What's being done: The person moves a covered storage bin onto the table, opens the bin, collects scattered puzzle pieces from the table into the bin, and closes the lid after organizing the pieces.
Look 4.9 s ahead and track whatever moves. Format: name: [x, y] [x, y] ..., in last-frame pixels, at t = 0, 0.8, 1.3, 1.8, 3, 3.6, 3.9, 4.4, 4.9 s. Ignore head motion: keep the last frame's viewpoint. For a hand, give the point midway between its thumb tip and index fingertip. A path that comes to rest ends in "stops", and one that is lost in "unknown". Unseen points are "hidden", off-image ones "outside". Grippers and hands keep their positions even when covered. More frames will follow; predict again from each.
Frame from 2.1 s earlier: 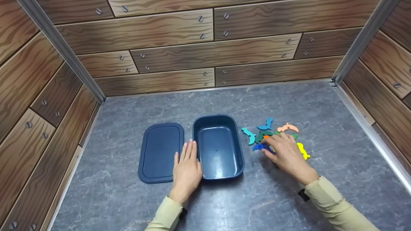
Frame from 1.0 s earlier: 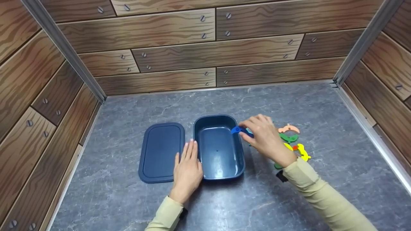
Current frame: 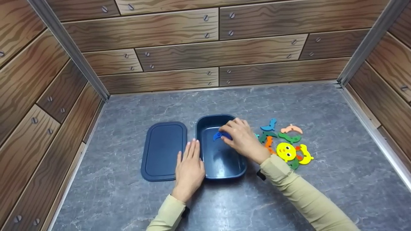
dark blue puzzle piece: [221, 135] [217, 150] stops
turquoise puzzle piece: [258, 135] [258, 135] [258, 135] [258, 135] [250, 133] [252, 133] [252, 132] [253, 130] [246, 127]
right hand: [226, 137] [222, 140] [236, 131] [251, 128] [252, 135] [253, 136] [253, 135] [254, 132] [248, 129]

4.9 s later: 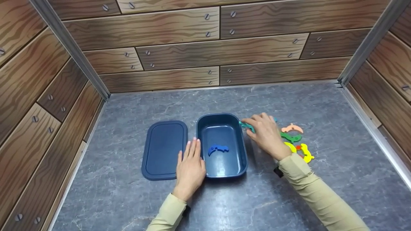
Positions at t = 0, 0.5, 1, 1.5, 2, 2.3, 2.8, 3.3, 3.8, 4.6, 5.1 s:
turquoise puzzle piece: [247, 126] [238, 125] [228, 127] [221, 132] [223, 140] stops
medium blue puzzle piece: [275, 120] [275, 120] [275, 120] [275, 120] [275, 120] [275, 120] [275, 120] [275, 120] [275, 120] [275, 120] [267, 124]
right hand: [248, 128] [239, 127] [230, 129] [224, 135] [222, 137] [226, 135] [242, 131] [261, 127] [272, 121] [276, 124] [274, 127]

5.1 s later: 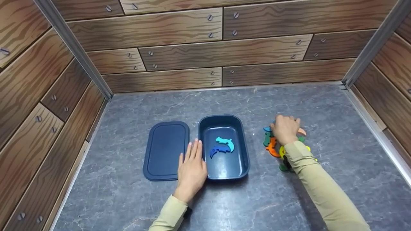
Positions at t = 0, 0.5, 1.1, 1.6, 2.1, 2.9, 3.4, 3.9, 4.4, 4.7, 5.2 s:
medium blue puzzle piece: [269, 128] [270, 121] [269, 122] [268, 122] [268, 121] [262, 121] [252, 123] [240, 126] [227, 130] [223, 132] [222, 147]
right hand: [277, 129] [272, 124] [272, 125] [269, 124] [268, 125] [262, 124] [252, 125] [241, 129] [230, 134] [226, 136] [224, 136]

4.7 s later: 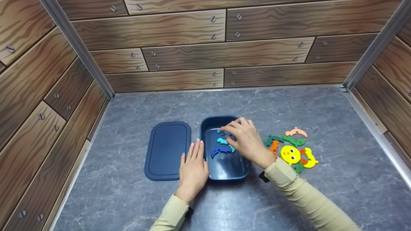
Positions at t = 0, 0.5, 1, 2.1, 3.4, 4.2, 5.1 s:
medium blue puzzle piece: [225, 133] [224, 148] stops
right hand: [228, 136] [226, 137] [239, 134] [270, 139] [272, 143] stops

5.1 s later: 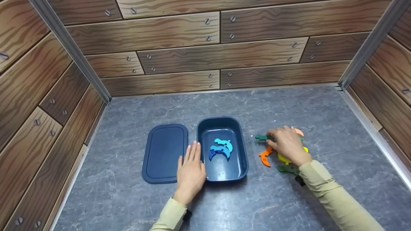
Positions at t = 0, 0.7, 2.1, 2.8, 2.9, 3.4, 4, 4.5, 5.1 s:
dark green puzzle piece: [264, 137] [259, 135] [242, 131] [227, 134] [226, 135] [221, 137] [218, 165] stops
right hand: [271, 142] [267, 140] [248, 135] [235, 137] [233, 137] [228, 139] [233, 136] [246, 134] [262, 135]

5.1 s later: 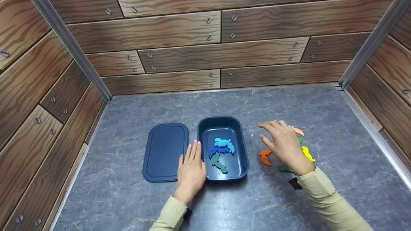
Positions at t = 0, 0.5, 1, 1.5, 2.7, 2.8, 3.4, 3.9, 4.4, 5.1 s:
orange puzzle piece: [265, 157] [265, 157] [265, 157] [264, 158] [264, 151] [265, 150] [262, 141] [257, 137] [246, 135] [231, 139]
right hand: [263, 135] [268, 144] [267, 153] [267, 157] [270, 152] [270, 151] [270, 144] [265, 140] [255, 139] [239, 142]

